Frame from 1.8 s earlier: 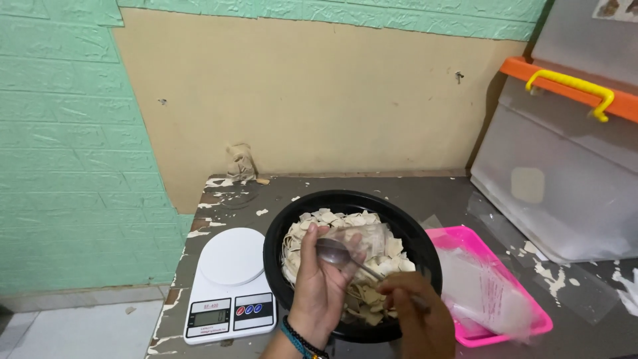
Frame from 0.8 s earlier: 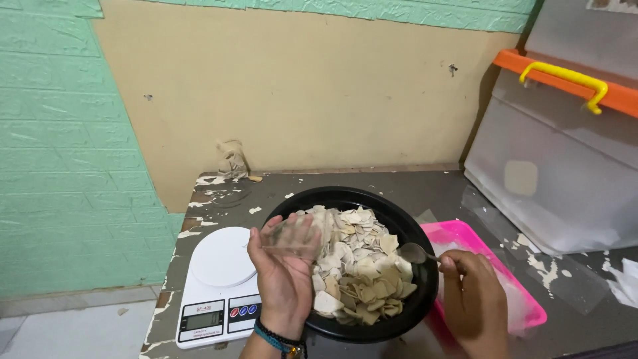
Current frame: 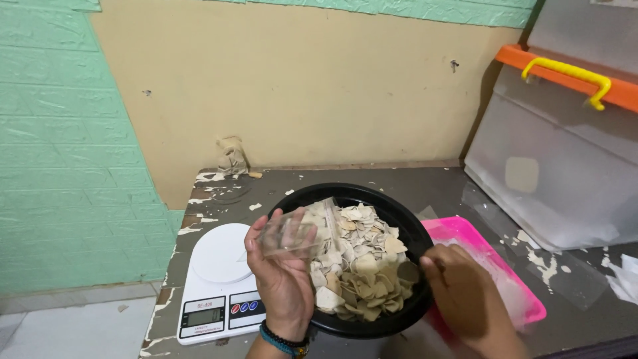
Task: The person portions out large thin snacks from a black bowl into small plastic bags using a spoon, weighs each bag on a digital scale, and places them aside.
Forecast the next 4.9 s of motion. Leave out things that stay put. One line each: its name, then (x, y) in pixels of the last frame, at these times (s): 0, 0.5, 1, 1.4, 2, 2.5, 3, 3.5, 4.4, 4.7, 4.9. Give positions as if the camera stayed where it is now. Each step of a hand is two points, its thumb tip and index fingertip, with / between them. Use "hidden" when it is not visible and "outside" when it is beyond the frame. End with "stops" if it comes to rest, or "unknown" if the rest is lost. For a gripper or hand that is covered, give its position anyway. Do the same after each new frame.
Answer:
metal spoon: (417, 269) (411, 245) (404, 260) (398, 254) (417, 234) (353, 212) (323, 282) (393, 260) (415, 278) (408, 278) (402, 283)
small clear plastic bag: (297, 230) (298, 234) (304, 232) (321, 217) (325, 214) (329, 218) (260, 210) (302, 220) (313, 227) stops
left hand: (247, 243)/(265, 221) (248, 247)/(264, 224) (259, 242)/(268, 223) (279, 221)/(285, 210) (286, 210)/(293, 209) (282, 211)/(318, 208) (212, 219)/(246, 212) (256, 222)/(286, 216) (266, 223)/(288, 220) stops
right hand: (427, 259)/(424, 272) (402, 235)/(407, 257) (412, 244)/(407, 249) (414, 238)/(410, 244) (445, 211)/(441, 220) (369, 215)/(371, 209) (339, 292)/(337, 302) (422, 254)/(412, 282) (441, 263)/(430, 283) (422, 264)/(412, 277) (419, 272)/(409, 281)

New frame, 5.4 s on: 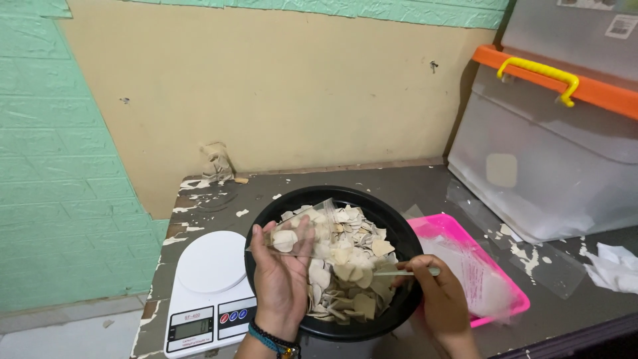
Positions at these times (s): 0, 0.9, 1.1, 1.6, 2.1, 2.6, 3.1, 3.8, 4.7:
metal spoon: (389, 273) (363, 203) (366, 196) (373, 190) (369, 201) (407, 224) (391, 261) (388, 264) (364, 195)
small clear plastic bag: (299, 229) (330, 218) (335, 211) (340, 217) (324, 222) (297, 210) (300, 208) (308, 210) (315, 215)
left hand: (255, 228)/(274, 227) (292, 212)/(326, 211) (338, 234)/(344, 228) (308, 218)/(353, 234) (300, 222)/(318, 223) (277, 216)/(292, 216) (282, 216)/(290, 220) (302, 223)/(292, 234) (311, 225)/(305, 228)
right hand: (416, 258)/(406, 271) (373, 187)/(364, 208) (376, 170)/(370, 185) (393, 163)/(387, 186) (408, 203)/(398, 206) (448, 215)/(434, 226) (411, 246)/(403, 263) (411, 245)/(403, 256) (373, 186)/(365, 200)

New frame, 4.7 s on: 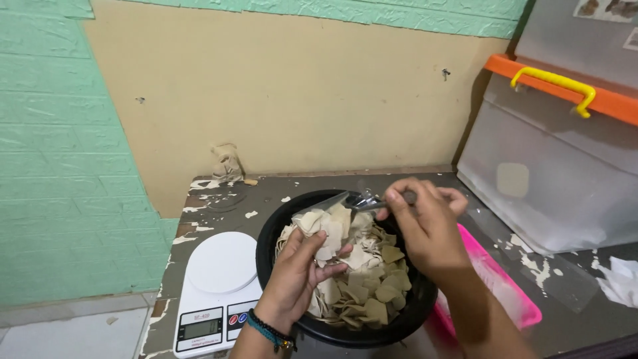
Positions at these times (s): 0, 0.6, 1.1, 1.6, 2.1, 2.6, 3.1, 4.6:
metal spoon: (381, 202) (388, 246) (384, 270) (388, 281) (401, 267) (420, 201) (423, 214) (424, 254)
small clear plastic bag: (329, 221) (318, 214) (335, 224) (324, 221) (319, 222) (330, 225) (310, 222) (324, 219)
left hand: (325, 231)/(318, 234) (311, 229)/(311, 222) (336, 238)/(331, 232) (324, 236)/(318, 229) (320, 242)/(307, 223) (334, 244)/(299, 229) (303, 235)/(311, 217) (330, 242)/(311, 219)
right hand: (391, 194)/(381, 208) (406, 249)/(398, 257) (405, 260)/(394, 281) (404, 269)/(392, 279) (433, 260)/(421, 270) (458, 187)/(448, 196) (462, 217)/(448, 218) (470, 244)/(457, 254)

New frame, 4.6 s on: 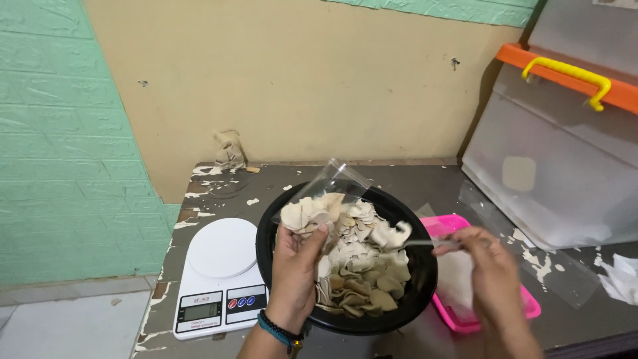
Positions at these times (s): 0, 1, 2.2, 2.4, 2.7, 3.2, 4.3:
metal spoon: (419, 242) (399, 189) (392, 251) stops
small clear plastic bag: (319, 204) (346, 209) (206, 223) (216, 231) (224, 238) stops
left hand: (324, 228)/(307, 205) (334, 230)/(330, 229) (215, 244)/(200, 222) (224, 242)/(206, 228) (233, 242)/(209, 237) (181, 242)/(158, 237) (184, 243)/(178, 249)
right hand: (465, 234)/(451, 243) (434, 172)/(421, 186) (428, 251)/(419, 255) stops

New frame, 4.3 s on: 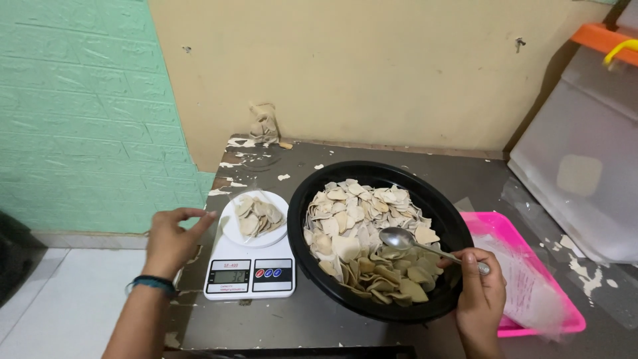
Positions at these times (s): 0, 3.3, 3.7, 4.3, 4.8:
metal spoon: (429, 248) hidden (455, 240) (507, 333) (497, 330)
small clear plastic bag: (257, 214) (289, 117) (304, 128) stops
pack of clear plastic bags: (523, 287) (523, 287) (523, 287) (523, 287) (503, 277)
left hand: (216, 213)/(209, 218) (284, 111)/(273, 101) (256, 160)/(249, 144) (349, 225)/(341, 207) (351, 227)/(348, 216)

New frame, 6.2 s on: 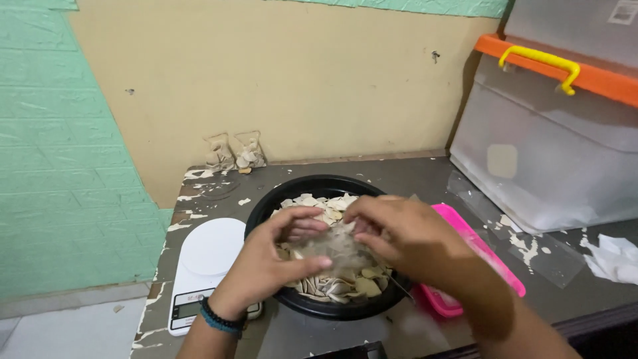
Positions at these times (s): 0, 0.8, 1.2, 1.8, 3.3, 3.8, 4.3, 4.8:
metal spoon: (401, 287) hidden hidden hidden (390, 235) (357, 285) (401, 224) (376, 250)
small clear plastic bag: (334, 247) (352, 241) (363, 258) (356, 254) (264, 211) (271, 221) stops
left hand: (331, 267)/(327, 219) (314, 231)/(314, 222) (343, 251)/(342, 237) (361, 294)/(362, 245) (229, 210)/(249, 207) (236, 208)/(256, 202) (232, 206)/(253, 207) (229, 206)/(251, 212)
right hand: (359, 240)/(349, 228) (417, 263)/(408, 254) (411, 288)/(404, 275) (405, 253)/(392, 247) (427, 233)/(411, 251) (380, 303)/(387, 311) (428, 224)/(419, 232) (386, 243)/(374, 259)

